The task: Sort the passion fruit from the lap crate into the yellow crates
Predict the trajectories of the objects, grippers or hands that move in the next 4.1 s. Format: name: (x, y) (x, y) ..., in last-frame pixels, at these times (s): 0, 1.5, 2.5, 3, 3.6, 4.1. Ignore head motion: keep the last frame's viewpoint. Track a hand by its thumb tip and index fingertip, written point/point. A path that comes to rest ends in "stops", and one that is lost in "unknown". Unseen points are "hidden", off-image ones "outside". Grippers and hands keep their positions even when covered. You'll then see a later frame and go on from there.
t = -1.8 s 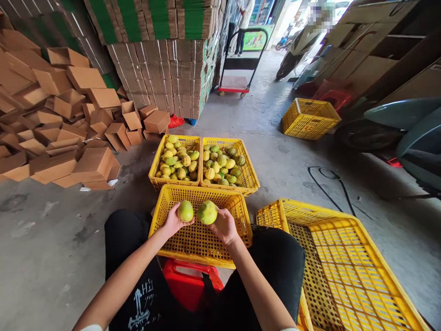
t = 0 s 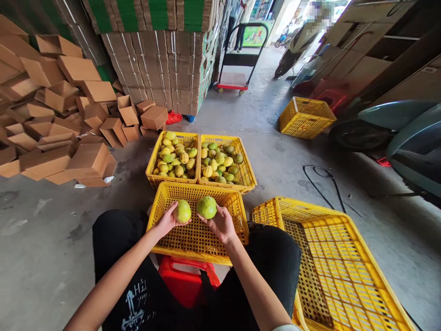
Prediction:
yellow-green passion fruit: (183, 211) (179, 213) (190, 204) (176, 208) (175, 207) (186, 207)
left hand: (178, 203)/(184, 203) (174, 204)/(184, 207) (184, 195)/(192, 198) (171, 199)/(179, 200) (171, 199)/(179, 200) (183, 198)/(187, 197)

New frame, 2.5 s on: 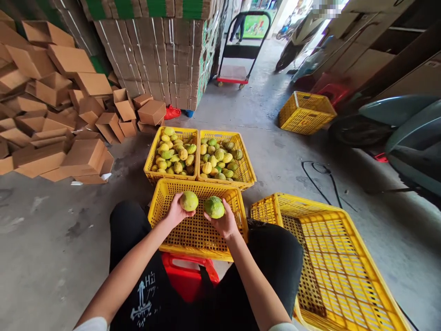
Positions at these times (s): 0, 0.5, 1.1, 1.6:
yellow-green passion fruit: (189, 200) (175, 205) (174, 204) (185, 204)
left hand: (183, 192)/(192, 195) (170, 196)/(178, 197) (170, 196)/(178, 197) (182, 195)/(186, 193)

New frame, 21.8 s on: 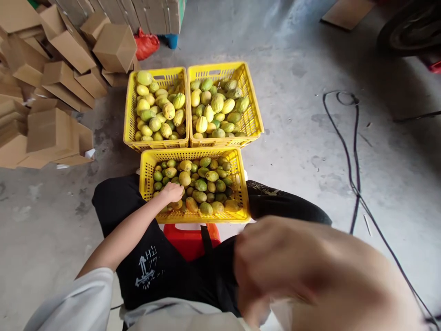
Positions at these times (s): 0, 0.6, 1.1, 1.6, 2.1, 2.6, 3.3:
yellow passion fruit: hidden (187, 164) (176, 167) (176, 184) (184, 181) (179, 182) (181, 183)
olive-green passion fruit: hidden (210, 176) (209, 173) (208, 176) (208, 180) (207, 185) (211, 183)
left hand: (182, 195)/(181, 192) (188, 173)/(193, 165) (183, 172)/(179, 168) (177, 167)/(179, 174) (183, 168)/(187, 173) (177, 166)/(182, 171) (178, 166)/(184, 172)
right hand: outside (208, 181)/(209, 172) (204, 176)/(210, 171) unknown

